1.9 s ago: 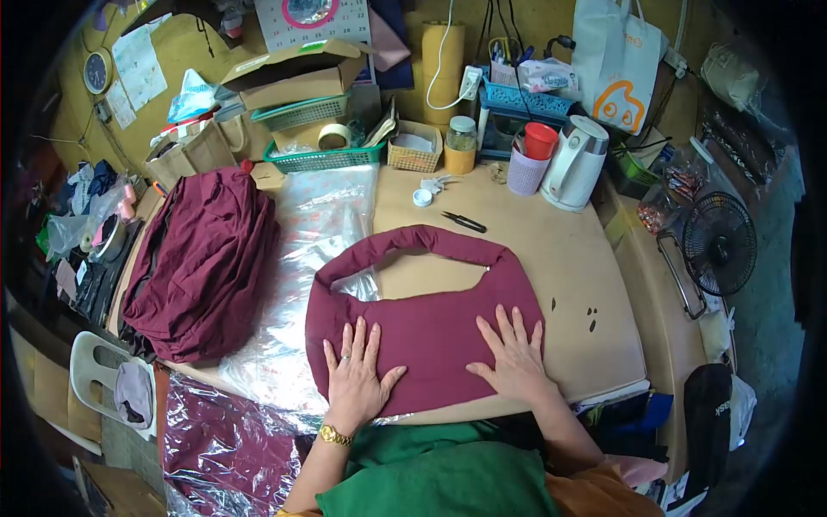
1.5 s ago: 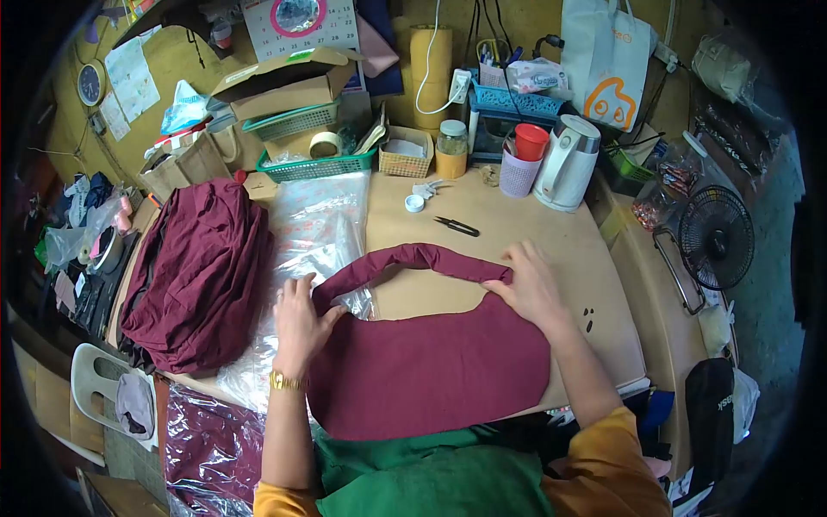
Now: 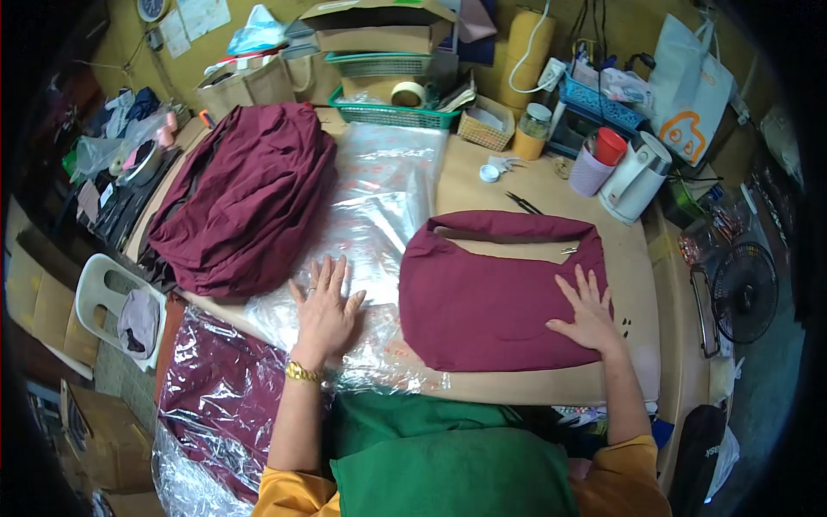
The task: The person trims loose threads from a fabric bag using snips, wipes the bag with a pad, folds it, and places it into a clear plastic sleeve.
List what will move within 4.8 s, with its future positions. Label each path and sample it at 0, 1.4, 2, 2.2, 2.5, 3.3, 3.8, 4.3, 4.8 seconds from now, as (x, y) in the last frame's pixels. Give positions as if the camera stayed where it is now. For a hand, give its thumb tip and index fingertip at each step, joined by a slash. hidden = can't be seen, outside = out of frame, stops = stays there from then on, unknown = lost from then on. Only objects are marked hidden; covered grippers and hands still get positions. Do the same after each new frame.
clear plastic sleeve: hidden (332, 277) (345, 268) (343, 268) (349, 262) (342, 273) (338, 277) (255, 345) (211, 343)
left hand: (361, 295)/(339, 259) (377, 313)/(374, 266) (351, 274)/(341, 276) (346, 293)/(337, 291) (331, 292)/(319, 281) (327, 388)/(324, 337) (312, 377)/(291, 310) (200, 472)/(154, 458) unknown
right hand: (548, 329)/(560, 279) (325, 332)/(324, 322) (360, 361)/(345, 331) (356, 367)/(336, 336) (351, 366)/(340, 343) (346, 324)/(357, 313) (309, 340)/(315, 328) (316, 295)/(323, 280) (324, 244)/(330, 228)

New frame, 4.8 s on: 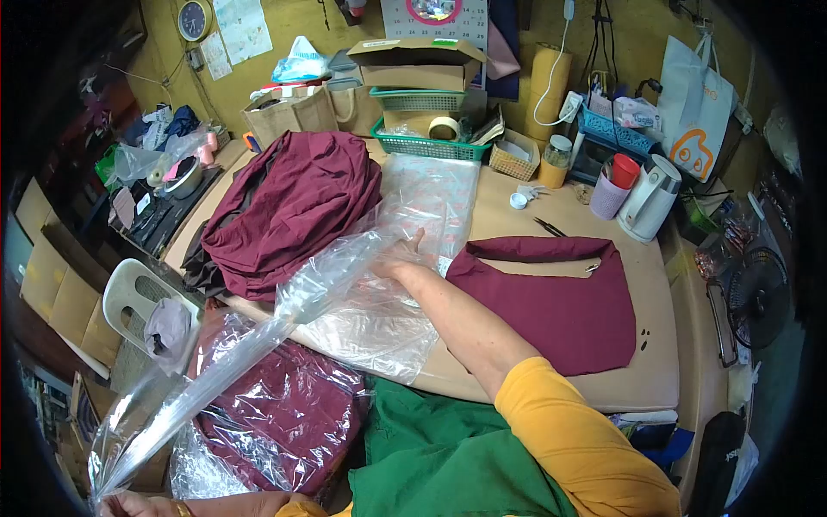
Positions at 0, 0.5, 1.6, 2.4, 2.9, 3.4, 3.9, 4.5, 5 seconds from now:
clear plastic sleeve: (258, 343) (360, 382) (370, 359) (341, 297) (354, 310) (396, 346) (408, 354) (414, 346) (309, 337)
right hand: (372, 259)/(376, 247) (391, 365)/(368, 349) (388, 276)/(412, 249) (390, 250)/(411, 221) (409, 358)/(407, 353) (426, 323)/(419, 306) (401, 324)/(402, 284) (483, 270)/(485, 248) (405, 355)/(404, 310)

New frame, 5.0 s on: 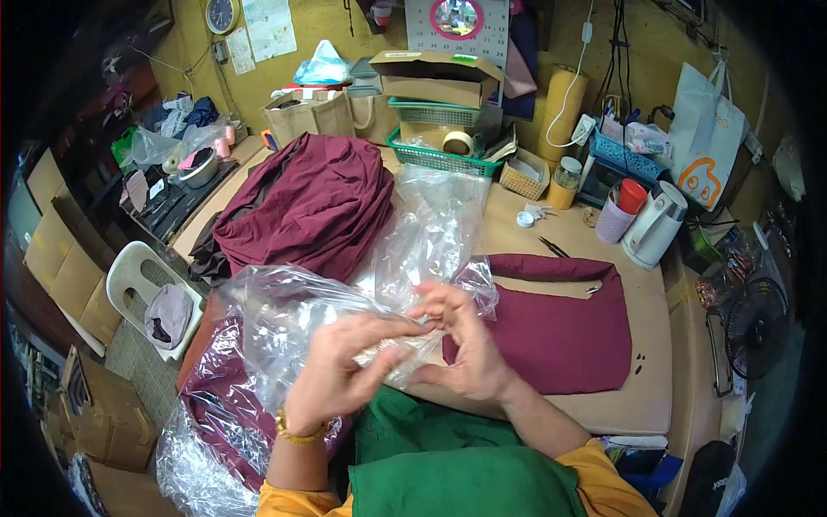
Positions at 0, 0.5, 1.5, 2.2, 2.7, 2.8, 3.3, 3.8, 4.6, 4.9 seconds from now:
clear plastic sleeve: (310, 330) (369, 379) (420, 390) (434, 372) (392, 373) (389, 359) (426, 379) (421, 380) (437, 378) (444, 374)
left hand: (405, 351)/(419, 327) (484, 381)/(468, 309) (464, 340)/(455, 311) (409, 266)/(411, 284) (357, 281)/(363, 280) (319, 267)/(323, 269) (375, 294)/(371, 296) (353, 296)/(349, 297) (330, 300)/(329, 295) (342, 308)/(335, 295)
right hand: (401, 357)/(403, 314) (468, 357)/(485, 298) (519, 287)/(508, 287) (508, 300)/(505, 302) (436, 393)/(437, 381) (469, 374)/(469, 368) (523, 343)/(554, 307) (510, 355)/(524, 346) (564, 324)/(574, 323) (583, 322)/(589, 316)

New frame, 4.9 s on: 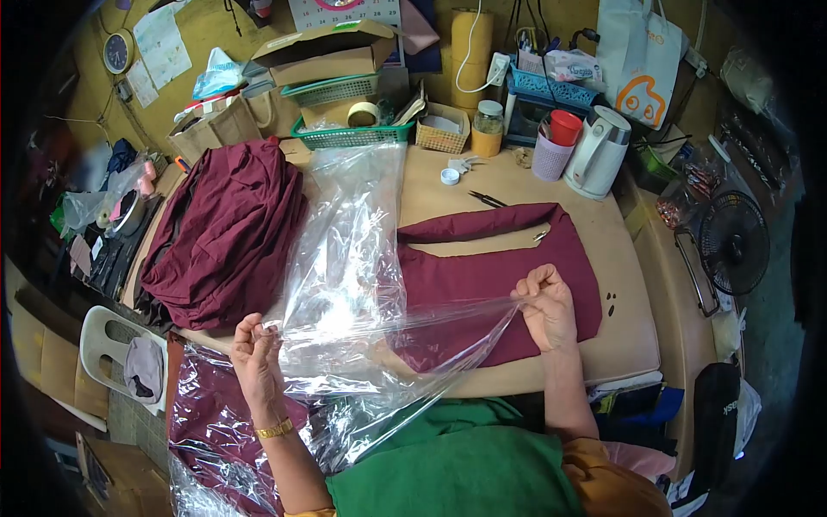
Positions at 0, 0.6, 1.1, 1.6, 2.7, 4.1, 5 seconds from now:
maroon fabric shoulder bag: (498, 297) (498, 297) (498, 297) (498, 297) (498, 297) (498, 297) (517, 301)
clear plastic sleeve: (381, 375) (378, 387) (404, 387) (427, 363) (419, 350) (436, 343) (440, 237)
left hand: (264, 328)/(255, 316) (268, 315)/(276, 326) (278, 313)/(301, 322) (298, 312)/(324, 317) (310, 367)/(335, 360) (310, 376)/(323, 354) (468, 320)/(454, 280)
right hand: (530, 281)/(536, 272) (506, 306)/(509, 303) (545, 325)/(552, 333) (582, 277)/(583, 298) (535, 309)/(522, 308) (587, 275)/(580, 296) (543, 319)/(542, 282)

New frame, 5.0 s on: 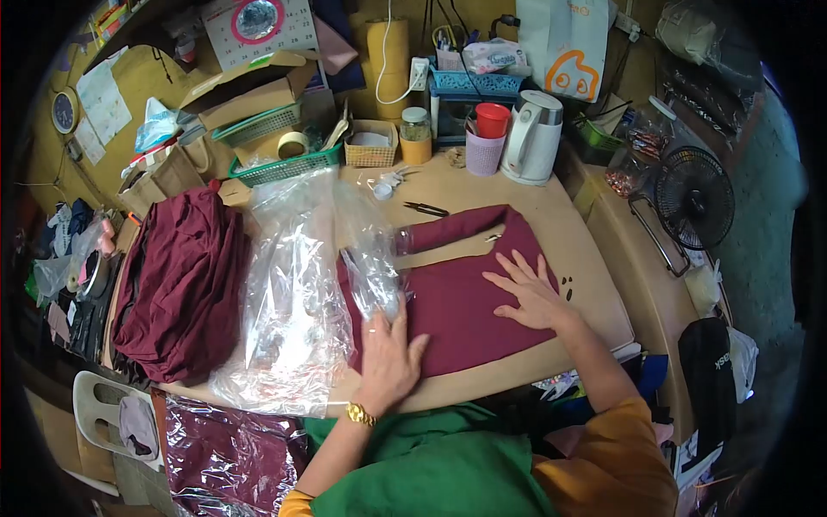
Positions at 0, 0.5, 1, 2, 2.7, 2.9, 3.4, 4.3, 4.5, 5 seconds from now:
maroon fabric shoulder bag: (459, 308) (462, 310) (461, 308) (495, 341) (572, 229) (542, 221) (408, 300) (485, 230) (482, 279) (488, 292)
clear plastic sleeve: (368, 258) (386, 242) (388, 245) (375, 324) (398, 291) (387, 266) (378, 254) (507, 268) (472, 280) (499, 310)
left hand: (411, 335)/(390, 298) (445, 319)/(412, 290) (462, 351)/(419, 284) (311, 396)/(319, 398) (349, 323)/(345, 315) (327, 292)/(344, 258) (392, 290)/(412, 246) (446, 379)/(445, 356) (468, 369)/(457, 347) (499, 449)/(520, 422)
right hand: (495, 318)/(487, 281) (516, 339)/(514, 311) (543, 337)/(533, 334) (483, 310)/(478, 299) (618, 250)/(623, 238) (608, 247)/(613, 232) (421, 294)/(426, 288) (509, 217)/(517, 200) (452, 349)/(433, 329) (437, 304)/(440, 262)

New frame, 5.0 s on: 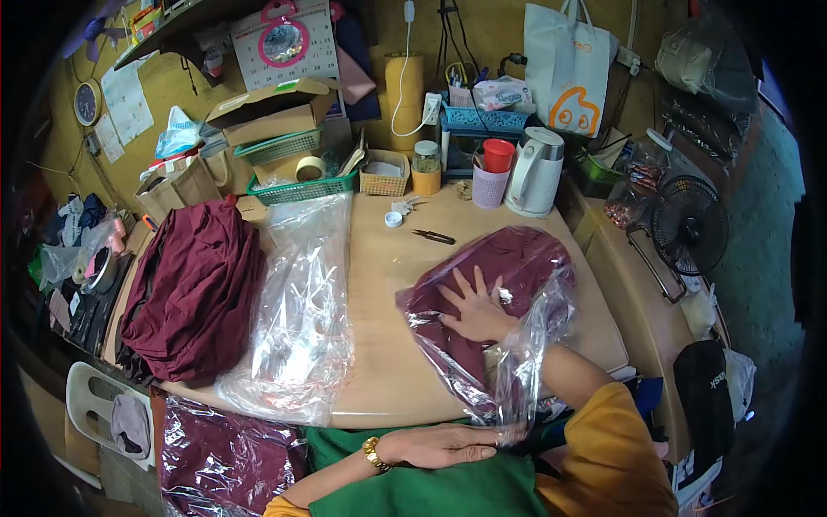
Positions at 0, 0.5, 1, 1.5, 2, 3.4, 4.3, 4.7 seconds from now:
maroon fabric shoulder bag: (488, 317) (489, 335) (492, 323) (480, 319) (470, 337) (337, 272) (315, 307) (338, 339)
clear plastic sleeve: (498, 330) (497, 341) (501, 334) (501, 335) (499, 341) (430, 259) (418, 274) (428, 338)
left hand: (495, 452)/(515, 429) (472, 428)/(478, 416) (476, 420)/(478, 409) (397, 331)/(361, 308) (395, 345)/(379, 330) (241, 238)/(254, 233) (263, 372)/(275, 381) (285, 399)/(243, 374)
right hand: (440, 325)/(445, 287) (478, 310)/(490, 270) (440, 358)/(425, 317) (403, 330)/(402, 292) (458, 288)/(473, 261) (620, 157)/(613, 164) (547, 160)/(541, 162) (573, 288)/(568, 287)

